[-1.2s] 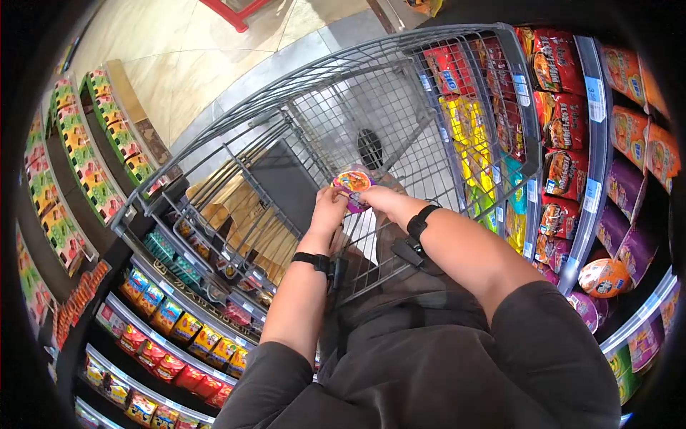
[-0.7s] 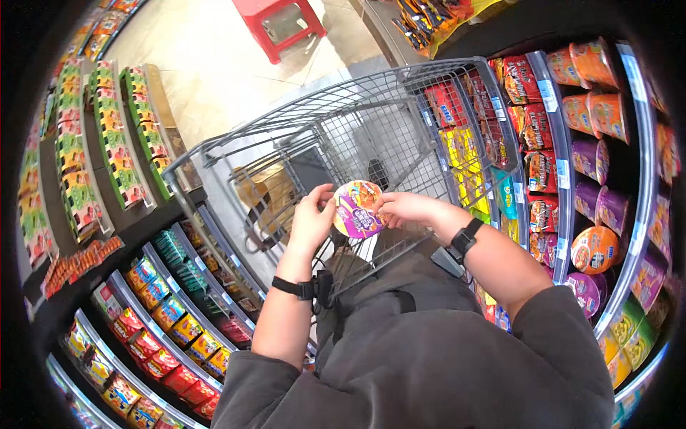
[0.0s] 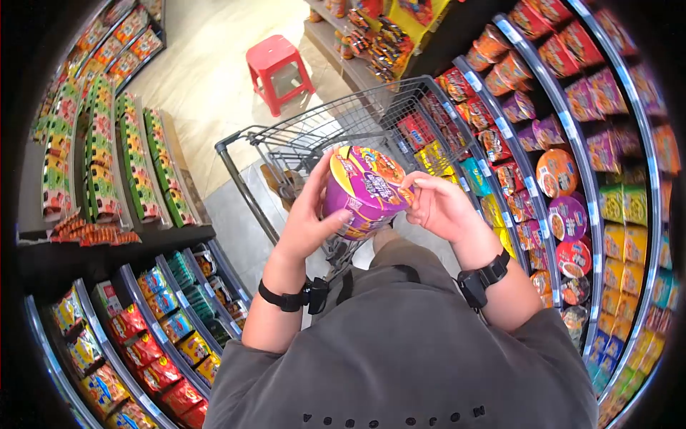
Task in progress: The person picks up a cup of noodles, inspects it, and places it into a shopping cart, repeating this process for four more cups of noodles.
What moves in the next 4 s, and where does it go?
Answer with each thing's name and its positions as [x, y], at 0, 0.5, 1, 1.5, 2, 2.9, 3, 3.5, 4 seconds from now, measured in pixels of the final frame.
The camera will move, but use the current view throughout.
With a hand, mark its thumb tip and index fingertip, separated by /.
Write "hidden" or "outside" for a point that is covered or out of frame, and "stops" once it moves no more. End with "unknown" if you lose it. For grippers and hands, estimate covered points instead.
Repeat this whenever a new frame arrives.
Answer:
purple noodle cup: [364, 191] [486, 205] [585, 234] [617, 221] [637, 173] [620, 152] stops
wire shopping cart: [343, 156] [343, 156] [343, 156] [343, 156] [343, 156] [343, 156] [343, 156] [343, 156] [365, 147]
left hand: [352, 212]/[333, 151] [480, 240]/[458, 150] [587, 256]/[581, 186] [612, 238]/[612, 195] [635, 177]/[630, 145] [620, 161]/[623, 131] [619, 162]/[623, 130] [479, 165]/[474, 154] [397, 222]/[385, 213]
right hand: [422, 180]/[406, 185] [536, 243]/[516, 221] [586, 269]/[581, 248] [613, 273]/[616, 237] [634, 230]/[637, 196] [634, 208]/[633, 183] [633, 218]/[631, 190] [607, 262]/[603, 243] [584, 308]/[582, 291]

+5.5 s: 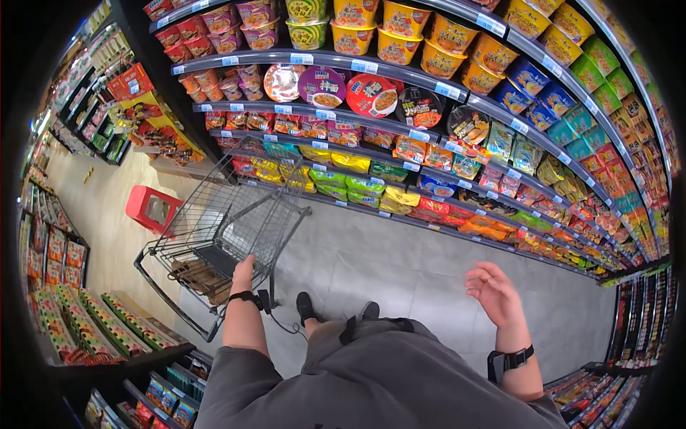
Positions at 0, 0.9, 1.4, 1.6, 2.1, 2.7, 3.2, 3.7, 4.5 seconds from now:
yellow noodle cup: [355, 11] [355, 11] [355, 11] [355, 11] [355, 11] [353, 14] [351, 16] [358, 23] [373, 126]
wire shopping cart: [225, 234] [238, 237] [236, 237] [235, 223] stops
left hand: [251, 255]/[248, 264] [287, 258]/[282, 254] [289, 259]/[284, 253] [282, 230]/[278, 224] [303, 89]/[302, 77] [340, 22]/[332, 5] [338, 25]/[329, 4] [347, 43]/[335, 23] [361, 147]/[343, 123]
right hand: [492, 281]/[477, 264] [525, 278]/[511, 263] [514, 240]/[498, 226] [493, 192]/[475, 179] [412, 71]/[403, 56] [377, 28]/[383, 14] [382, 32]/[380, 15] [405, 46]/[392, 29] [421, 132]/[392, 124]

